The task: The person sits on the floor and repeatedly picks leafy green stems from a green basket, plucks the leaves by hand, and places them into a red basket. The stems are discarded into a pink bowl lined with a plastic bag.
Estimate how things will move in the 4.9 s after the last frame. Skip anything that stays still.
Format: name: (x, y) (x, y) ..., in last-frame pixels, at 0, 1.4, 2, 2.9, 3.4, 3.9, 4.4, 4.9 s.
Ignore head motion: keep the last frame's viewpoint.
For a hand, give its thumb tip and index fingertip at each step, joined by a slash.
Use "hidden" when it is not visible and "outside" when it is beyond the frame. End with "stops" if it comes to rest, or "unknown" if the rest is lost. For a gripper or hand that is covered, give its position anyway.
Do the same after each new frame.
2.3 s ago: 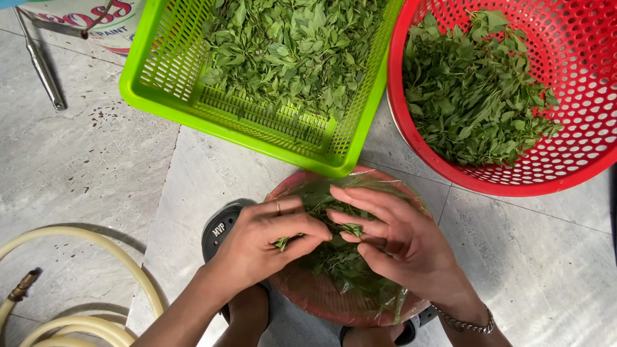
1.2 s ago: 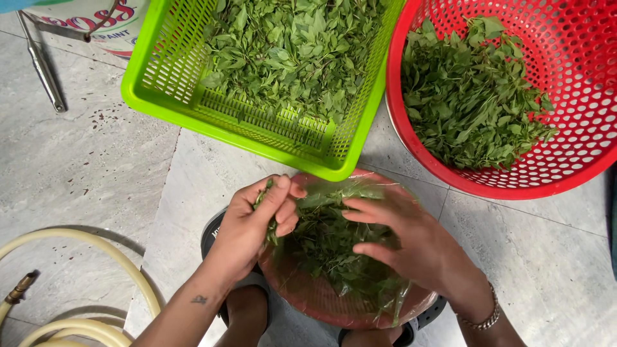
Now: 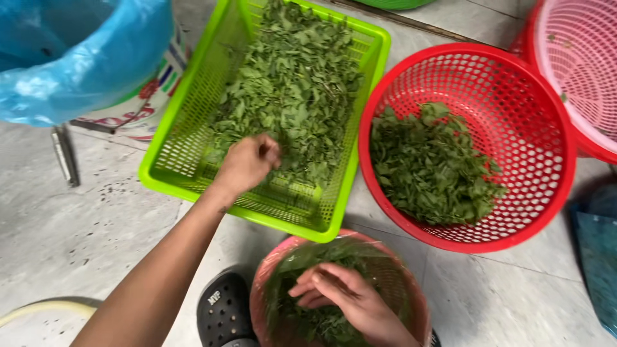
broad-leaved herb sprig: hidden hidden (307, 221) (326, 260) (329, 280) (330, 258) (340, 246) (320, 230)
left hand: (274, 153)/(278, 158) (238, 137)/(234, 133) (289, 210)/(295, 207) (330, 241)/(333, 231) (330, 232)/(335, 237) (310, 245)/(327, 237) (331, 237)/(333, 230) (266, 203)/(279, 197)
right hand: (312, 281)/(299, 283) (316, 303)/(309, 303) (351, 213)/(345, 199) (352, 239)/(350, 239) (342, 243)/(345, 250) (350, 218)/(357, 237) (343, 228)/(346, 235) (364, 226)/(361, 224)

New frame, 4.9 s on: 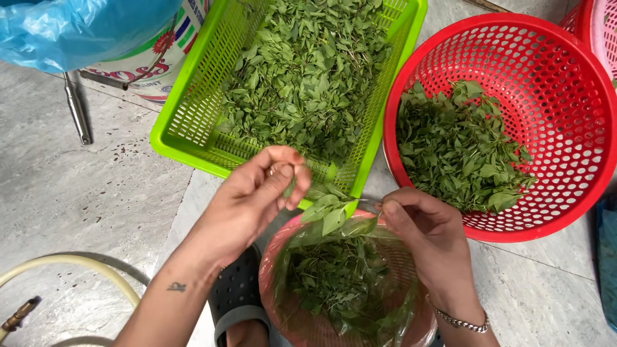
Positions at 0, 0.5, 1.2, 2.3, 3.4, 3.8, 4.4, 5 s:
handful of plucked green leaves: hidden hidden (275, 186) (323, 211) (232, 155) hidden hidden hidden
broad-leaved herb sprig: (339, 207) (359, 217) hidden hidden hidden hidden hidden hidden
left hand: (288, 174)/(303, 168) (346, 217)/(351, 209) (280, 160)/(298, 163) (317, 184)/(325, 185) (218, 109)/(227, 117) (255, 149)/(263, 150) (276, 146)/(280, 144) (347, 190)/(349, 189)
right hand: (387, 207)/(384, 205) (380, 216)/(377, 215) (348, 269)/(343, 249) (322, 231)/(321, 236) (328, 252)/(320, 250) (326, 254)/(317, 259) (334, 249)/(322, 249) (343, 197)/(346, 182)

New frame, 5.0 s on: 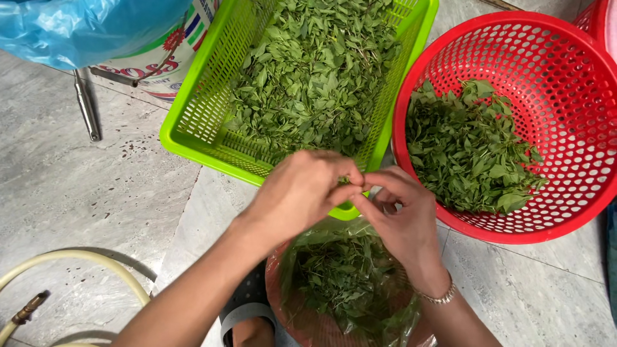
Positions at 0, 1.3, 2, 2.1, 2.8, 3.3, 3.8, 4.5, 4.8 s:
handful of plucked green leaves: hidden (320, 204) (299, 197) (305, 204) (317, 220) (309, 197) (294, 183) (310, 196) (317, 202)
thin herb sprig: (355, 185) (370, 197) (386, 202) (379, 202) (368, 223) (368, 202) (380, 206) (364, 209) (354, 225)
left hand: (357, 188)/(358, 187) (349, 218)/(355, 210) (308, 172)/(320, 178) (313, 181)/(328, 186) (357, 236)/(361, 237) (343, 200)/(348, 202) (317, 181)/(320, 187) (333, 193)/(340, 199) (349, 198)/(354, 208)
right hand: (352, 195)/(355, 181) (397, 186)/(395, 192) (406, 196)/(410, 200) (398, 204)/(401, 198) (380, 210)/(383, 210) (381, 206)/(388, 203) (396, 201)/(400, 203) (385, 207)/(379, 206) (378, 218)/(377, 208)

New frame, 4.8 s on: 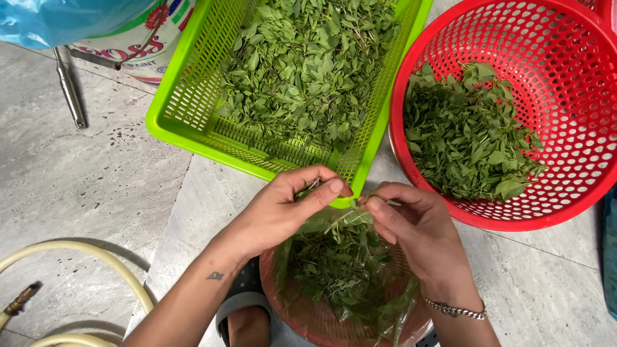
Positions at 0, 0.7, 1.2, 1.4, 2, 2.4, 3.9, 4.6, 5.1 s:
handful of plucked green leaves: (308, 190) (316, 205) (315, 209) (312, 208) (308, 204) (307, 208) (234, 191) hidden hidden
thin herb sprig: (347, 213) (353, 219) (348, 232) (347, 234) (344, 233) (345, 230) hidden hidden hidden
tiny herb sprig: hidden hidden hidden hidden hidden hidden hidden (312, 155) (313, 183)
left hand: (342, 185)/(347, 196) (354, 224)/(354, 219) (350, 226)/(354, 224) (349, 225)/(353, 226) (346, 218)/(352, 216) (346, 225)/(352, 225) (249, 154)/(262, 158) (235, 140)/(249, 160) (307, 192)/(312, 184)
right hand: (373, 206)/(371, 196) (360, 215)/(368, 211) (357, 215)/(362, 212) (360, 217)/(360, 209) (361, 216)/(357, 211) (356, 220)/(356, 216) (322, 144)/(328, 146) (323, 154)/(320, 150) (325, 183)/(319, 179)

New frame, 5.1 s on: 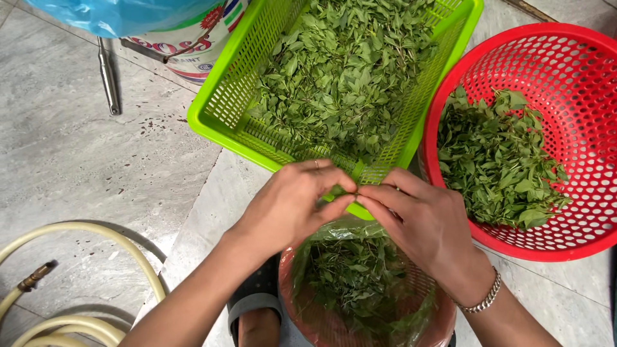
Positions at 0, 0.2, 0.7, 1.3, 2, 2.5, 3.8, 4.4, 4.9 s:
handful of plucked green leaves: hidden hidden (251, 168) (231, 173) (282, 169) (326, 189) (338, 199) (302, 186) (303, 183)
leafy herb sprig: hidden hidden hidden hidden (326, 167) (367, 197) (377, 201) (389, 200) (377, 204)
left hand: (351, 202)/(355, 195) (351, 198)/(352, 197) (263, 147)/(268, 148) (250, 140)/(259, 149) (317, 164)/(317, 154) (357, 185)/(357, 177) (357, 206)/(363, 204) (315, 163)/(322, 164) (342, 182)/(340, 188)
right hand: (367, 195)/(361, 191) (368, 195)/(362, 196) (342, 269)/(334, 256) (304, 158)/(302, 150) (341, 184)/(331, 170) (392, 185)/(392, 171) (394, 197)/(395, 202) (412, 207)/(408, 203) (400, 215)/(400, 212)

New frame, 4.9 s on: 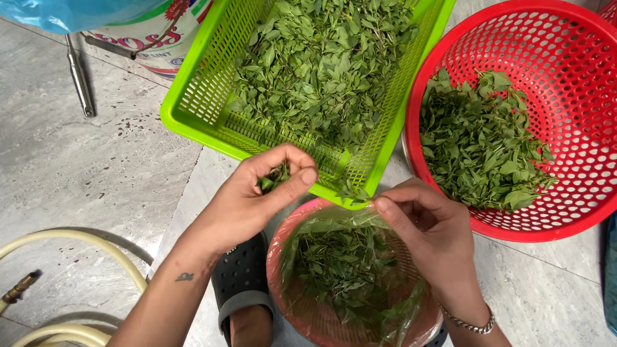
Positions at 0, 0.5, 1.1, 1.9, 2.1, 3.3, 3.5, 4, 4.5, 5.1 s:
handful of plucked green leaves: (274, 178) (292, 199) (317, 228) (326, 218) (326, 219) (300, 186) (309, 196) (329, 223) (330, 223) (325, 220)
leafy herb sprig: (356, 195) (358, 204) (360, 215) (358, 216) (358, 217) (359, 213) (356, 215) (360, 216) (358, 215) (352, 230)
left hand: (313, 175)/(313, 181) (341, 203)/(341, 198) (350, 216)/(353, 204) (347, 218)/(354, 209) (349, 221)/(354, 214) (324, 189)/(325, 188) (331, 194)/(344, 207) (347, 221)/(355, 206) (359, 223)/(350, 206) (349, 221)/(356, 212)
right hand: (379, 205)/(379, 202) (374, 208)/(374, 206) (369, 211)/(372, 212) (365, 211)/(373, 217) (365, 212)/(373, 218) (376, 200)/(385, 215) (374, 201)/(383, 216) (371, 200)/(386, 222) (365, 203)/(382, 225) (363, 206)/(374, 222)

